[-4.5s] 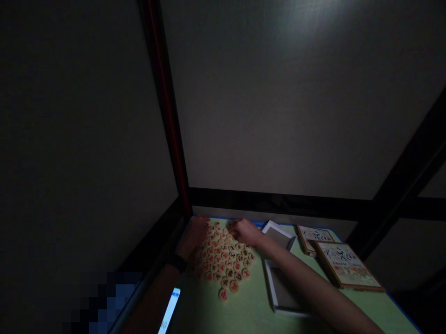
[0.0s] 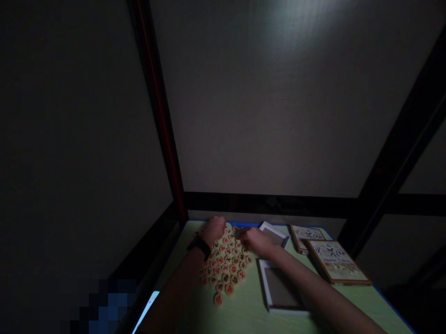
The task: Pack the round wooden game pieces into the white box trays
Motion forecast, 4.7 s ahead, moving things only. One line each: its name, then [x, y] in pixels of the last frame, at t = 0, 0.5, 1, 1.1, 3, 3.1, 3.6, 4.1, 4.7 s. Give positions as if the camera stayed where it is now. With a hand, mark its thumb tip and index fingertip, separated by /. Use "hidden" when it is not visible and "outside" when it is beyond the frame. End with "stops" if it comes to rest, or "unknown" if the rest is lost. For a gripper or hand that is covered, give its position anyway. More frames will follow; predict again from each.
white box tray: [282, 287] [282, 287] [282, 287] [282, 287] [282, 287] [282, 287] [282, 292] outside outside
pile of round wooden game pieces: [225, 261] [225, 261] [215, 259] stops
left hand: [221, 227]/[223, 229] [222, 227]/[223, 231] [237, 317]/[238, 311] [234, 310]/[234, 301] [240, 286]/[235, 259] [239, 285]/[233, 258] [240, 283]/[248, 268] [247, 279]/[249, 265] [258, 305]/[258, 309]
right hand: [248, 243]/[243, 248] [237, 231]/[233, 226] [220, 244]/[221, 229] [218, 240]/[219, 226] [225, 230]/[220, 233] [230, 227]/[225, 233] [282, 320]/[281, 322] outside [281, 333]/[273, 310]

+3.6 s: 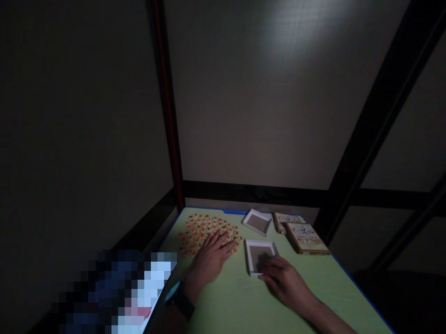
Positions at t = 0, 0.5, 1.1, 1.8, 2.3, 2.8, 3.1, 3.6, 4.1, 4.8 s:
white box tray: [262, 258] [252, 290] [256, 296] stops
round wooden game piece: hidden hidden hidden hidden [224, 219] [236, 221] [243, 268] [239, 268] stops
left hand: [229, 252]/[236, 241] [235, 248]/[237, 238] [242, 264]/[242, 269] [241, 262]/[243, 263] [234, 257]/[235, 264] [235, 268]/[241, 266] [231, 261]/[236, 269] [238, 270]/[237, 274] [241, 274]/[244, 270] [240, 273]/[244, 272]
right hand: [260, 275]/[260, 279] [251, 322]/[249, 324] [258, 281]/[254, 269] [237, 227]/[234, 229] [225, 223]/[224, 222] [240, 225]/[233, 222] [251, 273]/[236, 269] [245, 275]/[236, 271] [232, 221]/[229, 222] [210, 220]/[211, 214]

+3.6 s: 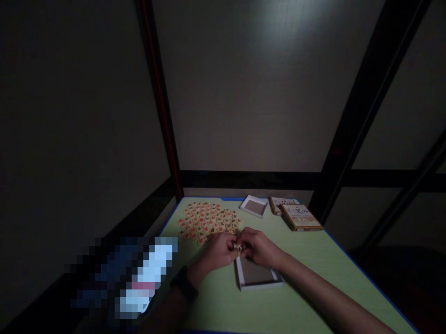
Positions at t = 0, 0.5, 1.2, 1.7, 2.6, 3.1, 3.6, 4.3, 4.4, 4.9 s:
round wooden game piece: hidden hidden hidden [226, 208] [238, 247] stops
left hand: [237, 250]/[237, 253] [240, 253]/[243, 250] [240, 252]/[243, 251] [237, 256]/[243, 251] [233, 246]/[241, 246] [233, 246]/[240, 246] [233, 244]/[241, 246] [193, 208]/[196, 211] [193, 210]/[196, 211] [195, 212]/[199, 212]
right hand: [244, 253]/[236, 250] [230, 207]/[227, 208] [209, 208]/[210, 203] [230, 211]/[223, 210] [241, 253]/[233, 247] [243, 254]/[233, 247] [253, 239]/[248, 241] [263, 234]/[252, 233] stops

